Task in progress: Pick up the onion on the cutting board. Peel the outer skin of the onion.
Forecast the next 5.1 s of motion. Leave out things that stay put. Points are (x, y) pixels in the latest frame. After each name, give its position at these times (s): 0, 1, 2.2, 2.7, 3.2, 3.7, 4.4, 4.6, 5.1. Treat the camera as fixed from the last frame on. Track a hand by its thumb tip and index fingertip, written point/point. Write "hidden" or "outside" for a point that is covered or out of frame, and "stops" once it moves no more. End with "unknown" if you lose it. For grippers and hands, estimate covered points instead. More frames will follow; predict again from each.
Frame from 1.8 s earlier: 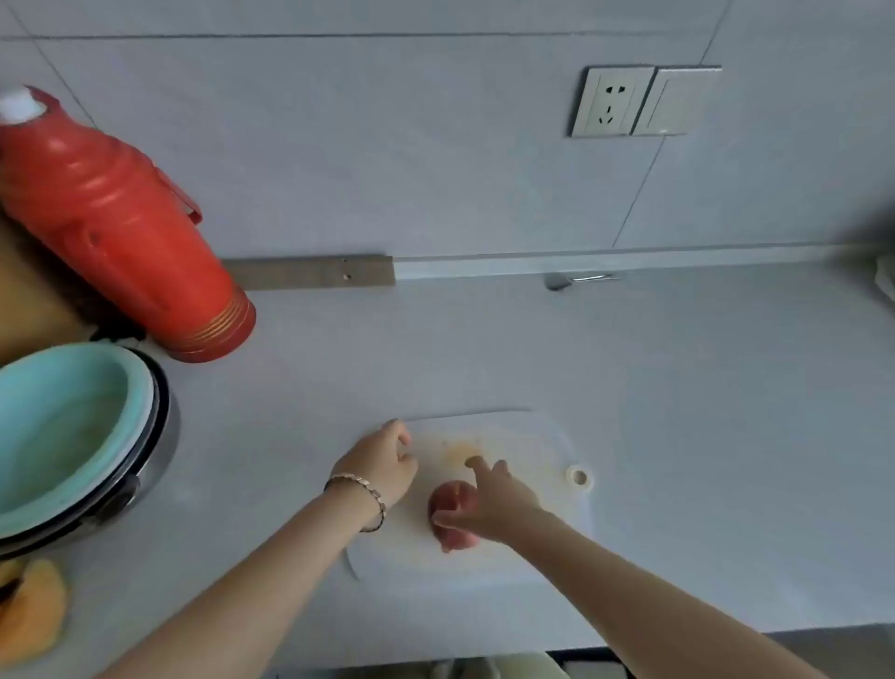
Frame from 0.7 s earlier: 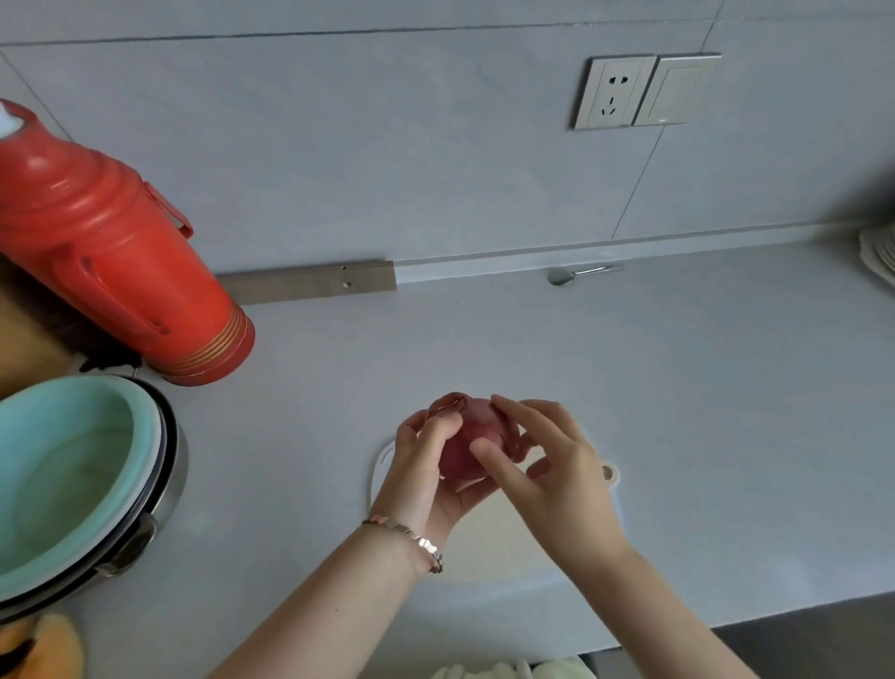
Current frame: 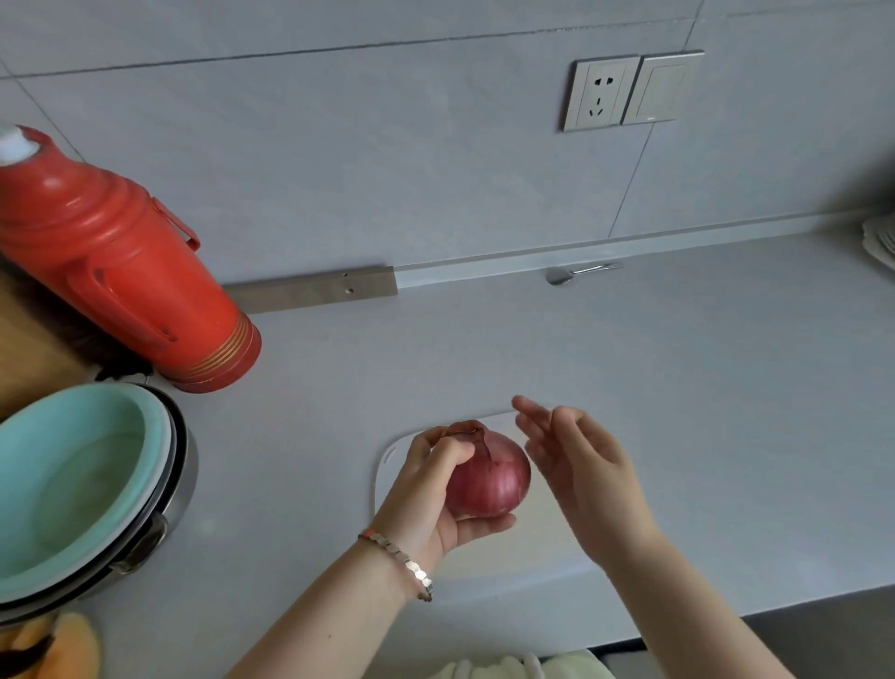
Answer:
red onion: (487, 473) (481, 482) (474, 483) (446, 465) (440, 451) (432, 445) (441, 454) (454, 461) (459, 479)
onion skin pieces: hidden hidden (512, 428) (574, 426) (519, 458) (524, 454) (525, 454) (546, 446) (519, 469)
left hand: (472, 444)/(477, 434) (490, 450)/(482, 435) (476, 431)/(479, 427) (427, 423)/(451, 437) (436, 418)/(431, 416) (455, 436)/(407, 409) (453, 433)/(418, 417) (430, 413)/(460, 428) (450, 423)/(469, 442)
right hand: (555, 408)/(544, 422) (505, 428)/(505, 459) (476, 418)/(484, 442) (563, 449)/(581, 443) (471, 447)/(473, 440) (484, 441)/(499, 471) (495, 447)/(497, 472) (484, 444)/(483, 426) (475, 516)/(483, 460)

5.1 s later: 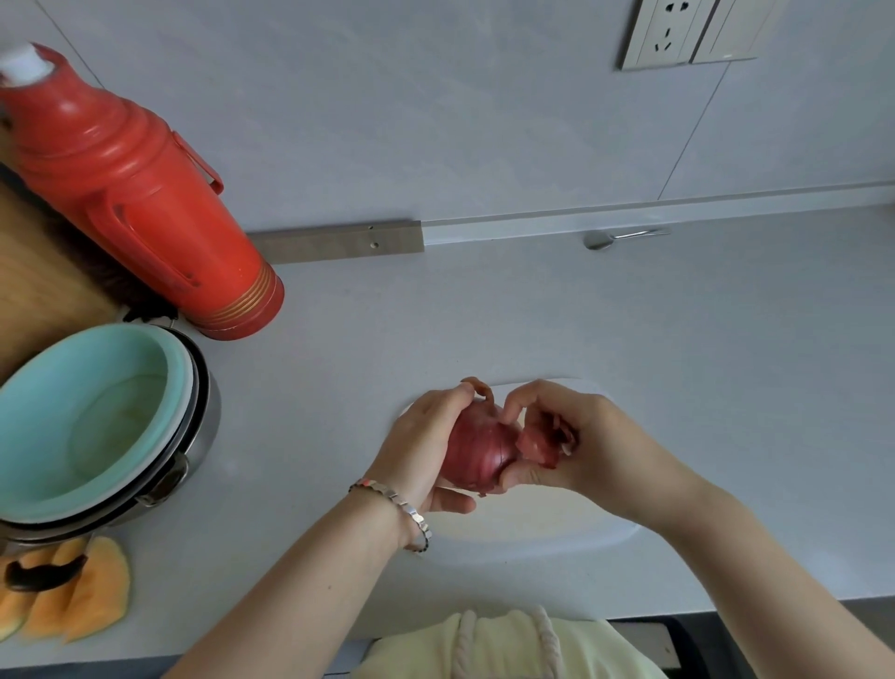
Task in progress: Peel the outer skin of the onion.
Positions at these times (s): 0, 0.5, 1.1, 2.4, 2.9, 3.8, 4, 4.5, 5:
red onion: (478, 445) (477, 457) (464, 431) (465, 433) (452, 419) (475, 421) (470, 428) (475, 431) (476, 435)
onion skin pieces: (544, 440) (539, 451) hidden (510, 434) (575, 429) (548, 417) (560, 409) (535, 427) hidden
left hand: (471, 386)/(490, 407) (481, 397)/(492, 414) (447, 374)/(459, 383) (454, 387)/(487, 424) (442, 380)/(479, 417) (471, 377)/(510, 399) (461, 375)/(505, 411) (454, 385)/(505, 407) (462, 383)/(501, 432)
right hand: (493, 485)/(505, 428) (494, 497)/(518, 458) (544, 381)/(525, 443) (518, 414)/(525, 429) (516, 404)/(527, 420) (492, 408)/(506, 411) (511, 390)/(510, 400) (476, 433)/(490, 415) (528, 399)/(539, 417)

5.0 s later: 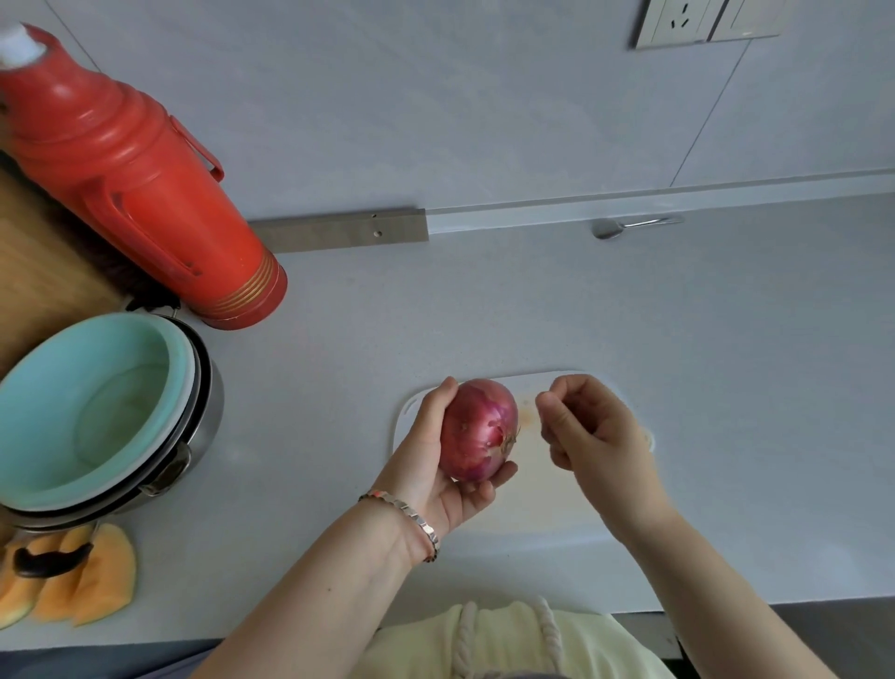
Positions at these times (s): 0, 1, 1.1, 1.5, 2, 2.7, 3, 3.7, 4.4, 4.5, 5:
red onion: (478, 430) (475, 427) (476, 427) (477, 421) (479, 436) (480, 443) (477, 442) (488, 424) (489, 464) (485, 461) (478, 451)
onion skin pieces: hidden hidden hidden (547, 435) (580, 420) (548, 423) (552, 427) (582, 419) (570, 437) stops
left hand: (464, 377)/(504, 427) (455, 379)/(503, 425) (456, 379)/(508, 419) (452, 373)/(506, 415) (464, 382)/(496, 431) (464, 388)/(496, 438) (468, 386)/(490, 439) (542, 455)/(485, 374) (504, 457)/(510, 422) (503, 453)/(509, 423) (495, 434)/(503, 413)
right hand: (532, 394)/(543, 413) (545, 402)/(528, 409) (515, 419)/(496, 425) (486, 416)/(492, 429) (537, 399)/(528, 401) (520, 414)/(507, 419) (520, 423)/(506, 421) (515, 420)/(511, 412) (518, 474)/(523, 466) (514, 479)/(521, 473) (511, 459)/(499, 435)

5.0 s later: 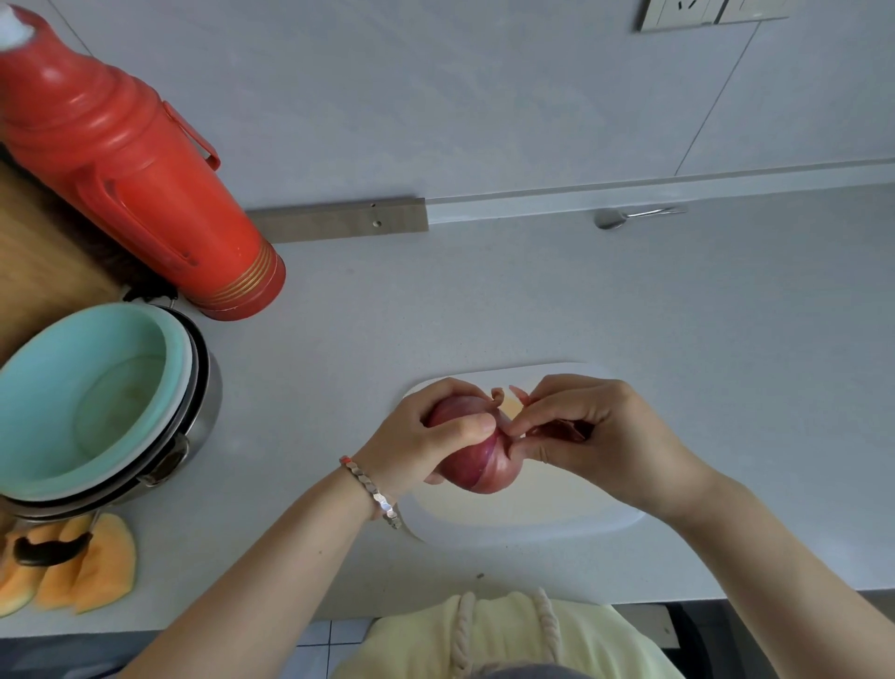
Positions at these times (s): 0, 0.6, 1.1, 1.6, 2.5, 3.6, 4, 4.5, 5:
red onion: (475, 442) (480, 467) (475, 445) (473, 453) (469, 473) (467, 444) (466, 443) (464, 452) (455, 420)
onion skin pieces: (566, 428) (551, 445) (575, 420) (559, 437) (547, 454) (549, 436) (548, 432) (537, 441) (545, 418)
left hand: (492, 425)/(501, 404) (501, 454)/(507, 433) (479, 418)/(487, 413) (483, 429)/(489, 419) (486, 452)/(502, 441) (485, 419)/(486, 410) (484, 418)/(483, 409) (487, 423)/(484, 420) (441, 383)/(461, 398)
right hand: (508, 451)/(497, 427) (510, 461)/(508, 467) (530, 419)/(535, 419) (503, 458)/(506, 449) (499, 473)/(501, 482) (498, 449)/(489, 434) (495, 448)/(487, 438) (489, 457)/(492, 460) (528, 413)/(548, 417)

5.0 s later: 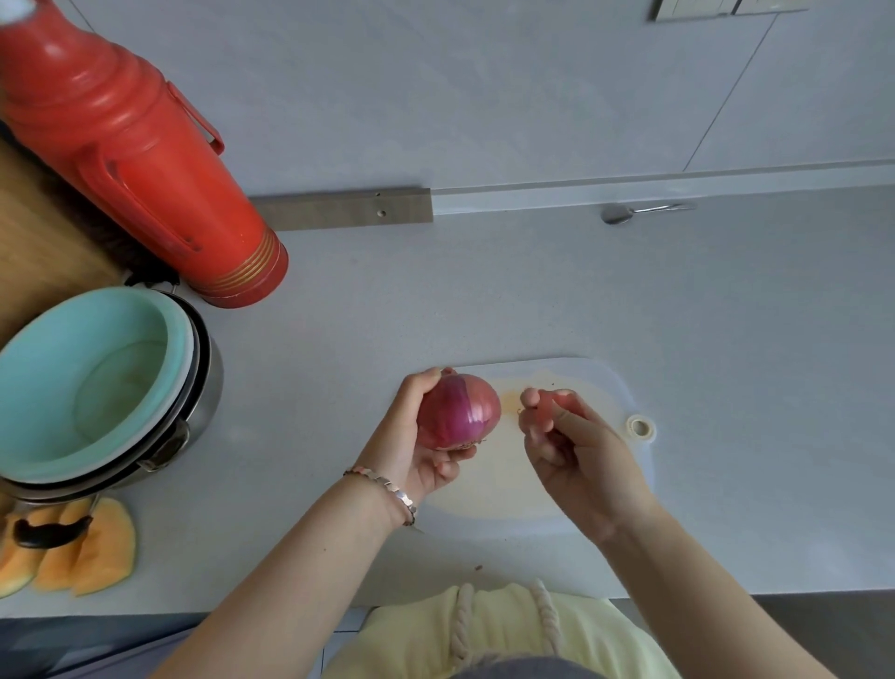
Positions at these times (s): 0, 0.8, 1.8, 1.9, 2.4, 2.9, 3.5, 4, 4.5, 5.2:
red onion: (459, 412) (465, 411) (463, 411) (466, 407) (466, 405) (467, 414) (479, 424) (484, 440) (486, 452) (485, 448)
onion skin pieces: (550, 412) (604, 378) (573, 424) (567, 425) (572, 425) (560, 430) (587, 412) (575, 428) (571, 428) (561, 416)
left hand: (446, 374)/(466, 389) (480, 398)/(464, 366) (498, 418)/(464, 364) (505, 423)/(469, 366) (511, 425)/(473, 358) (510, 438)/(467, 374) (486, 408)/(492, 382) (504, 426)/(509, 400) (499, 430)/(507, 413) (490, 416)/(512, 429)
right hand: (533, 406)/(553, 410) (558, 377)/(591, 426) (512, 404)/(504, 417) (511, 406)/(497, 416) (515, 405)/(497, 429) (517, 419)/(523, 457) (519, 453)/(520, 431) (516, 474)/(532, 469) (516, 475)/(527, 464) (497, 454)/(508, 435)

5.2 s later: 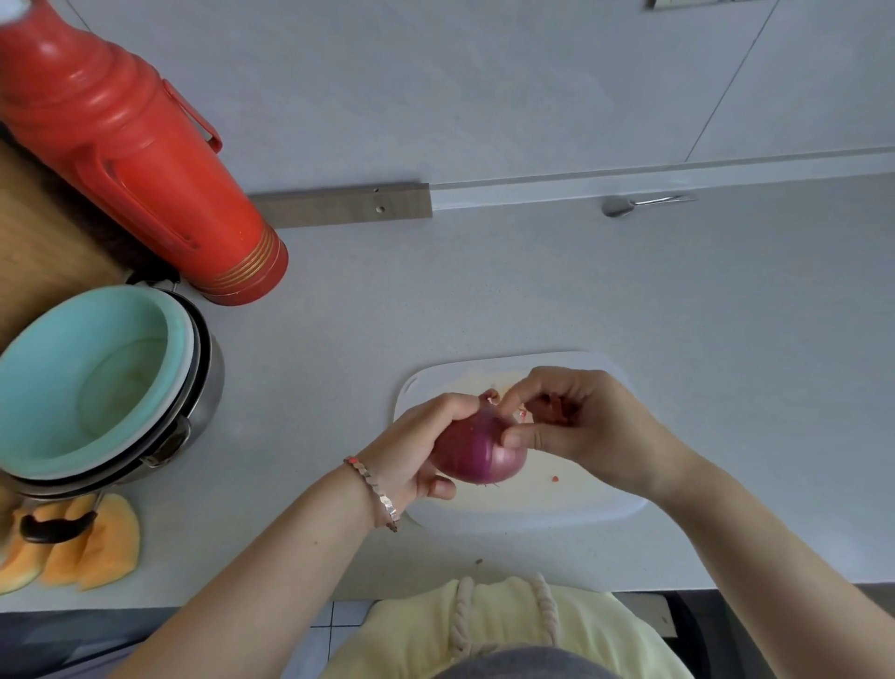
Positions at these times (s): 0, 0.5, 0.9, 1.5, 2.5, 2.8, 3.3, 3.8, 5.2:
red onion: (480, 441) (466, 431) (477, 420) (481, 435) (478, 442) (479, 449) (467, 436) stops
onion skin pieces: (555, 407) (551, 408) (543, 417) (574, 405) (567, 411) (556, 416) (579, 411) (564, 404) (575, 410)
left hand: (485, 409)/(508, 422) (476, 404)/(494, 406) (460, 418)/(496, 370) (472, 436)/(506, 381) (478, 437)/(514, 400) (481, 443)/(516, 407) (463, 427)/(501, 399) (473, 421)/(509, 394) (480, 421)/(517, 393)
right hand: (492, 446)/(502, 427) (542, 410)/(546, 427) (560, 414)/(536, 422) (510, 427)/(513, 418) (512, 440)/(520, 430) (512, 433)/(520, 440) (526, 411)/(541, 421) (538, 419)/(527, 426) (505, 440)/(501, 421)

